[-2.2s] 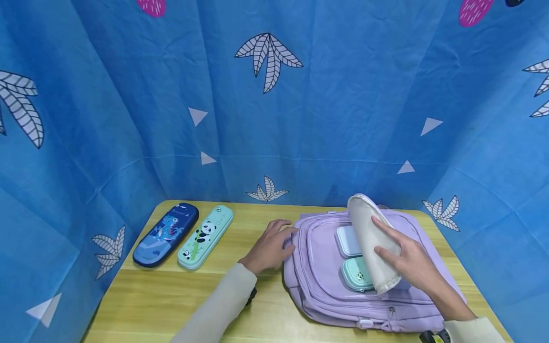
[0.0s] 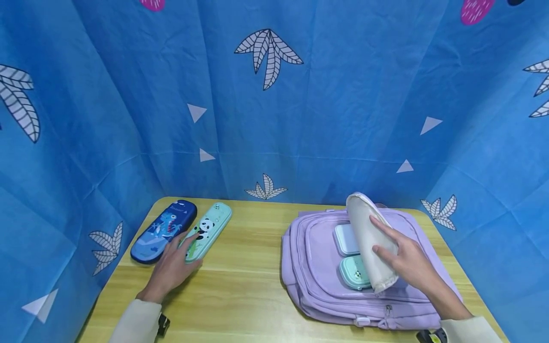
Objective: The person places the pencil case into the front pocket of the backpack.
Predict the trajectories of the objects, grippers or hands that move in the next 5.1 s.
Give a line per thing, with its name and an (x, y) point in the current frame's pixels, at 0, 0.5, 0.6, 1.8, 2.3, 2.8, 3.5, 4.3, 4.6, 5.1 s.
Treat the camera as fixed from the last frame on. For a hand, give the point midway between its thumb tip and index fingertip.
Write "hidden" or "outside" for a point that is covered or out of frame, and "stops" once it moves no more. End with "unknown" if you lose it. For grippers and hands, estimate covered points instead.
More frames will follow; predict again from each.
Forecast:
mint green panda pencil case: (206, 232) (207, 233) (207, 232) (236, 225) (264, 223) (288, 222) (317, 232) (330, 233) (338, 234) (341, 234)
left hand: (204, 246) (202, 246) (201, 247) (224, 236) (251, 233) (273, 230) (300, 237) (314, 238) (326, 239) (329, 237)
right hand: (372, 231) (373, 230) (373, 230) (372, 230) (372, 230) (372, 230) (371, 230) (363, 227) (362, 229) (368, 227)

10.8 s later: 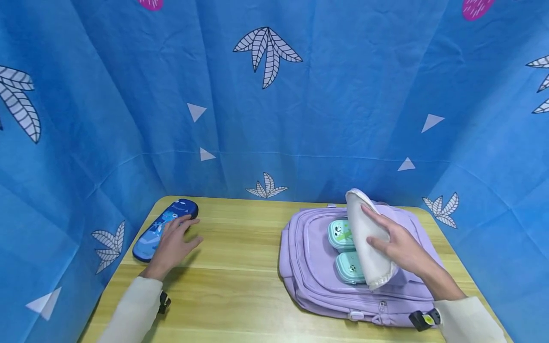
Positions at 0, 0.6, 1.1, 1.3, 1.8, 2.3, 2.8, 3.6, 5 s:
dark blue dinosaur pencil case: (165, 228) (168, 228) (169, 228) (169, 228) (169, 228) (173, 227) (193, 228) (238, 240) (311, 264)
left hand: (203, 228) (176, 230) (169, 237) (167, 238) (165, 238) (167, 238) (186, 239) (227, 247) (293, 264)

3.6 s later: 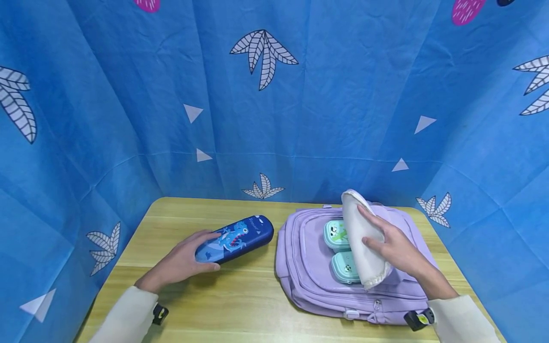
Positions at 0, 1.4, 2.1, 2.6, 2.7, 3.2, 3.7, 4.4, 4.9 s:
dark blue dinosaur pencil case: (234, 240) (307, 262) (326, 260) (336, 261) (336, 261) (331, 260) (331, 260) (336, 258) (337, 257)
left hand: (224, 247) (289, 264) (309, 262) (326, 261) (327, 262) (308, 257) (298, 255) (314, 253) (323, 249)

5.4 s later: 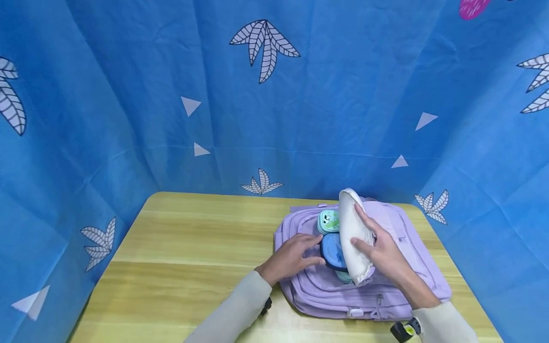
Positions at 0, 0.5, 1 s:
left hand: (324, 246) (297, 235) (282, 225)
right hand: (354, 219) (344, 209) (318, 219)

